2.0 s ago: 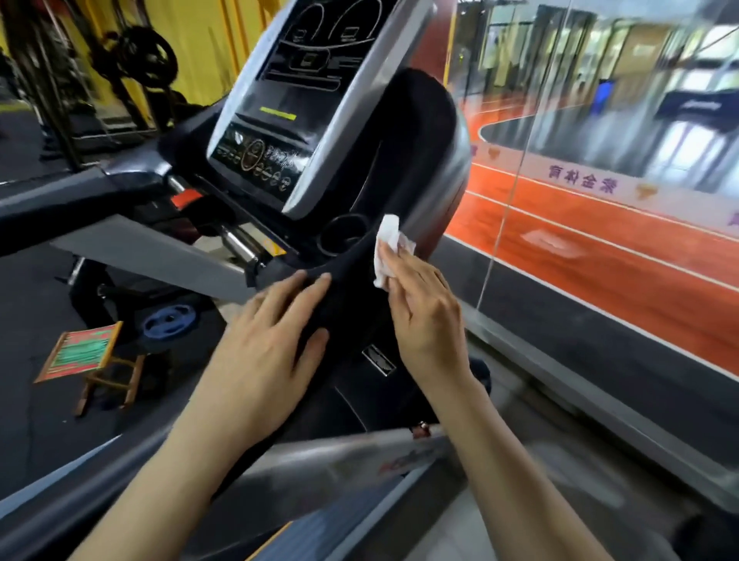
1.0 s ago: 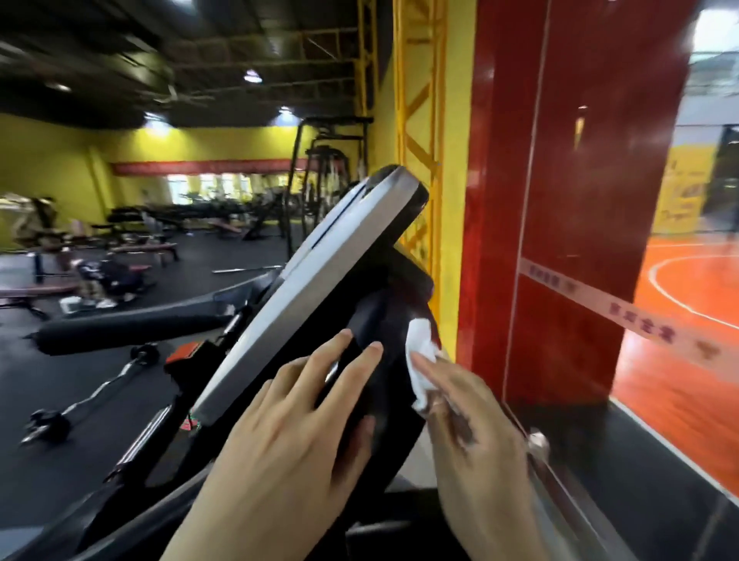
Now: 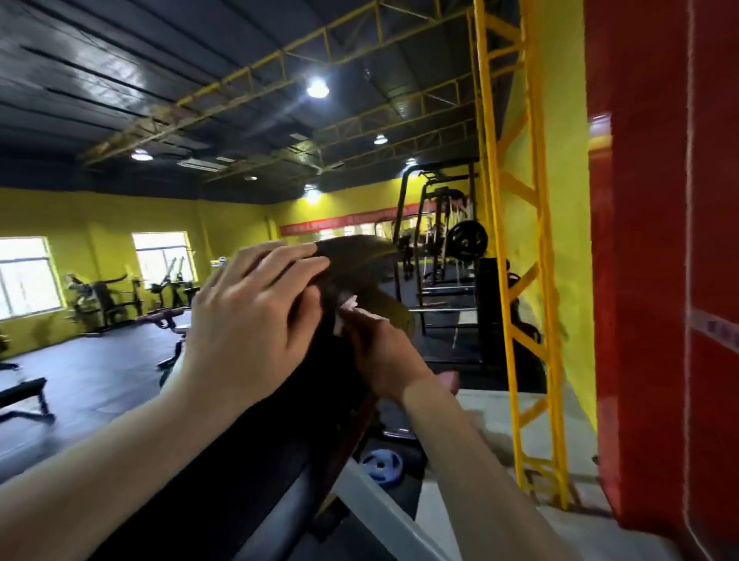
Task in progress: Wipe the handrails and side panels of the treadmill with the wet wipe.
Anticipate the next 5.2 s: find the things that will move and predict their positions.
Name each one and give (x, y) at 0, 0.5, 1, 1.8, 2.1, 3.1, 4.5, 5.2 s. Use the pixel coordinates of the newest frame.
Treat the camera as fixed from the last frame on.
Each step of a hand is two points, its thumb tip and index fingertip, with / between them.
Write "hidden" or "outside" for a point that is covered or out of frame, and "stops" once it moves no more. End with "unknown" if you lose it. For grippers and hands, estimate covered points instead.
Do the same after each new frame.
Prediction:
white wet wipe: (350, 307) (377, 292) (378, 301) (339, 231) (307, 256) (353, 279) (372, 312) (402, 308)
left hand: (308, 282)/(317, 261) (305, 280)/(318, 257) (305, 286)/(307, 248) (268, 337)/(230, 273) (307, 298)/(297, 238) (294, 308)/(296, 242) (288, 372)/(290, 289) (275, 366)/(289, 286)
right hand: (350, 329)/(335, 321) (384, 299)/(374, 302) (380, 311)/(371, 317) (353, 240)/(334, 228) (323, 270)/(300, 241) (342, 281)/(339, 276) (376, 320)/(365, 309) (405, 311)/(397, 307)

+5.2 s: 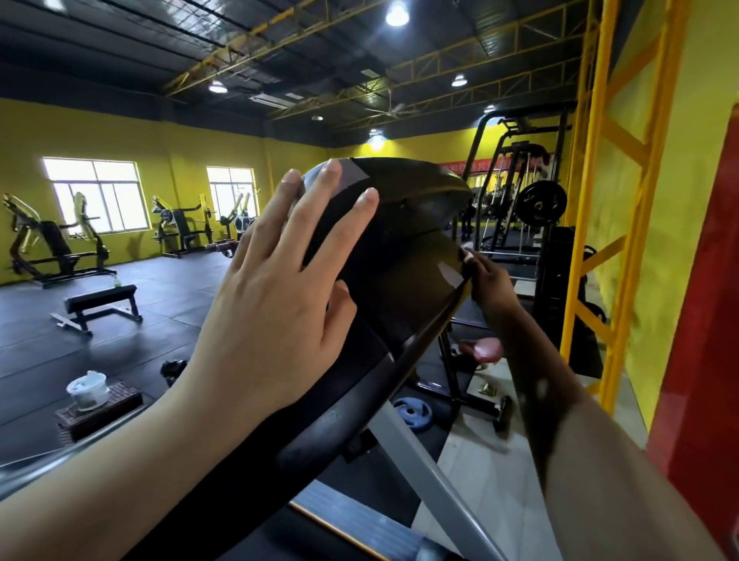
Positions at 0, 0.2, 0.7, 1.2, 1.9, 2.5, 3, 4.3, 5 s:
white wet wipe: (466, 254) (450, 269) (326, 312) (228, 351) (252, 412) (278, 309) (176, 352) (69, 498) (120, 385)
left hand: (333, 280)/(357, 194) (326, 278)/(357, 193) (213, 386)/(226, 310) (91, 496)/(119, 415) (88, 494)/(111, 412) (89, 503)/(110, 415) outside/(42, 447) outside/(41, 449) outside/(5, 470)
right hand: (470, 258)/(460, 253) (453, 288)/(447, 263) (340, 363)/(325, 314) (254, 401)/(233, 353) (266, 482)/(234, 427) (299, 320)/(276, 307) (174, 389)/(177, 374) outside/(31, 516) (99, 438)/(128, 407)

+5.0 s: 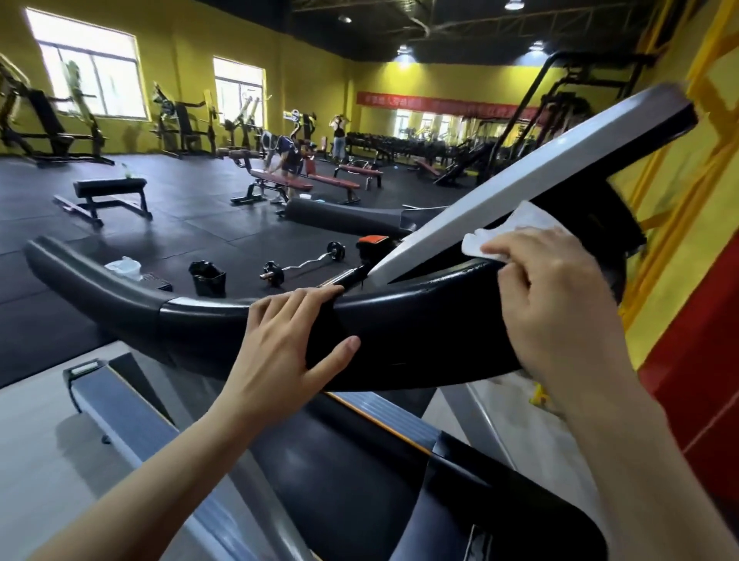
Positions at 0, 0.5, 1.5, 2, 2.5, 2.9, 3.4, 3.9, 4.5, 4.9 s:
white wet wipe: (514, 231) (426, 256) (388, 337) (434, 344) (393, 279) (297, 287) (225, 308) (226, 340) (251, 292) (143, 279)
left hand: (354, 336)/(340, 290) (296, 337)/(306, 289) (264, 338)/(279, 300) (268, 341)/(282, 301) (258, 347)/(277, 296) (195, 345)/(216, 297) (171, 346)/(207, 294) (174, 347)/(206, 295) (143, 330)/(166, 289) (115, 315)/(138, 279)
right hand: (513, 263)/(489, 252) (414, 289)/(406, 272) (348, 364)/(370, 327) (385, 374)/(414, 340) (364, 315)/(369, 287) (272, 310)/(282, 290) (198, 334)/(220, 306) (210, 350)/(231, 323) (230, 325)/(247, 301) (118, 297)/(137, 280)

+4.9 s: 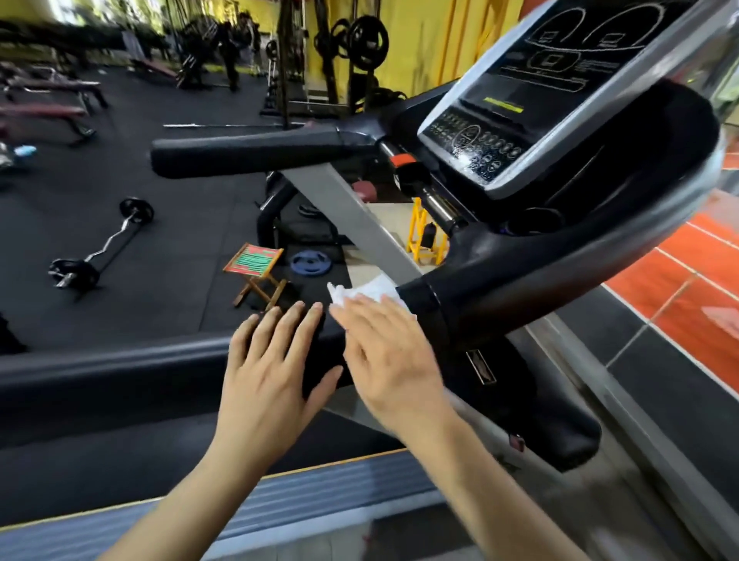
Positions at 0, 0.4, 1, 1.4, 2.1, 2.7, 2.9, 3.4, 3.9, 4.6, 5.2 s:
white wet wipe: (367, 294) (396, 281) (365, 293) (371, 288) (248, 316) (20, 348) outside outside (6, 359) (176, 332) (305, 300)
left hand: (331, 363)/(307, 308) (334, 361)/(309, 306) (330, 366)/(291, 311) (175, 374)/(156, 332) outside outside outside outside outside outside (60, 378)/(77, 358)
right hand: (354, 332)/(339, 303) (406, 294)/(387, 282) (387, 292)/(383, 295) (397, 292)/(403, 310) (262, 339)/(267, 313) (35, 366)/(38, 341) outside outside (28, 392)/outside (183, 317)/(190, 345) (323, 305)/(325, 315)

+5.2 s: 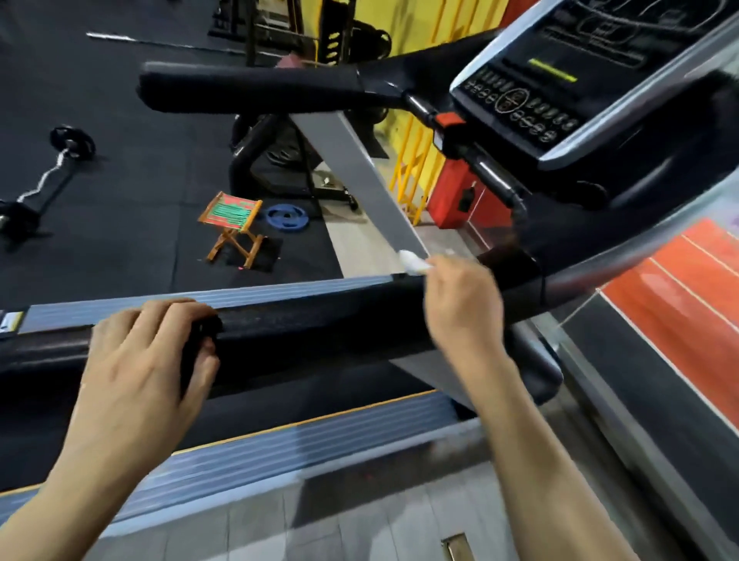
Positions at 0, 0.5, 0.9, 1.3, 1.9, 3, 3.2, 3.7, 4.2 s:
white wet wipe: (415, 264) (430, 302) (495, 302) (567, 300) (283, 342) (21, 389) (8, 399) (140, 402) (391, 360)
left hand: (204, 342)/(203, 321) (301, 312)/(282, 300) (358, 313)/(342, 287) (349, 317)/(348, 288) (39, 360)/(94, 325) outside/(2, 332) outside outside/(39, 366) (131, 429)/(189, 361)
right hand: (439, 270)/(434, 279) (429, 333)/(425, 301) (465, 330)/(486, 304) (529, 320)/(554, 300) (247, 376)/(266, 347) (1, 430)/outside outside (73, 407)/(134, 398) (354, 380)/(398, 356)

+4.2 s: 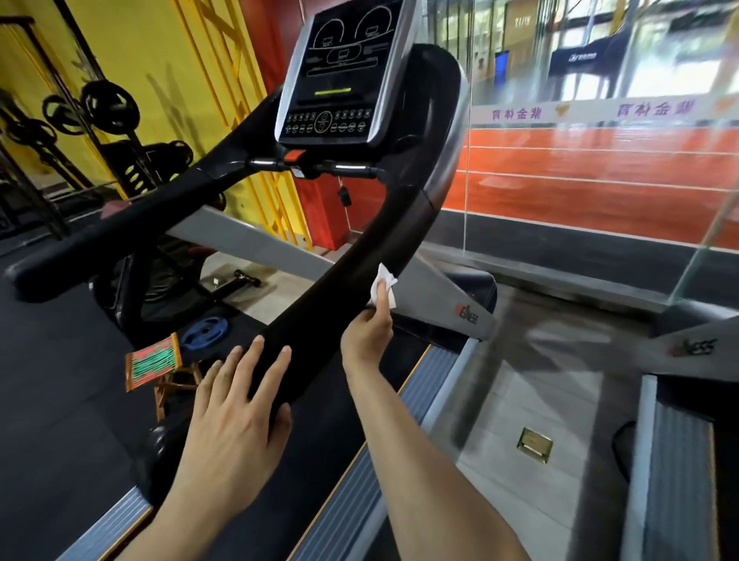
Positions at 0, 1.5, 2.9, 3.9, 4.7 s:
white wet wipe: (383, 286) (427, 168) (442, 131) (438, 264) (409, 273)
left hand: (280, 406)/(278, 354) (432, 203)/(411, 185) (421, 208)/(415, 176) (406, 285)/(409, 254) (388, 293)/(402, 257)
right hand: (373, 315)/(385, 281) (434, 179)/(420, 165) (453, 147)/(445, 128) (447, 282)/(440, 264) (389, 292)/(402, 274)

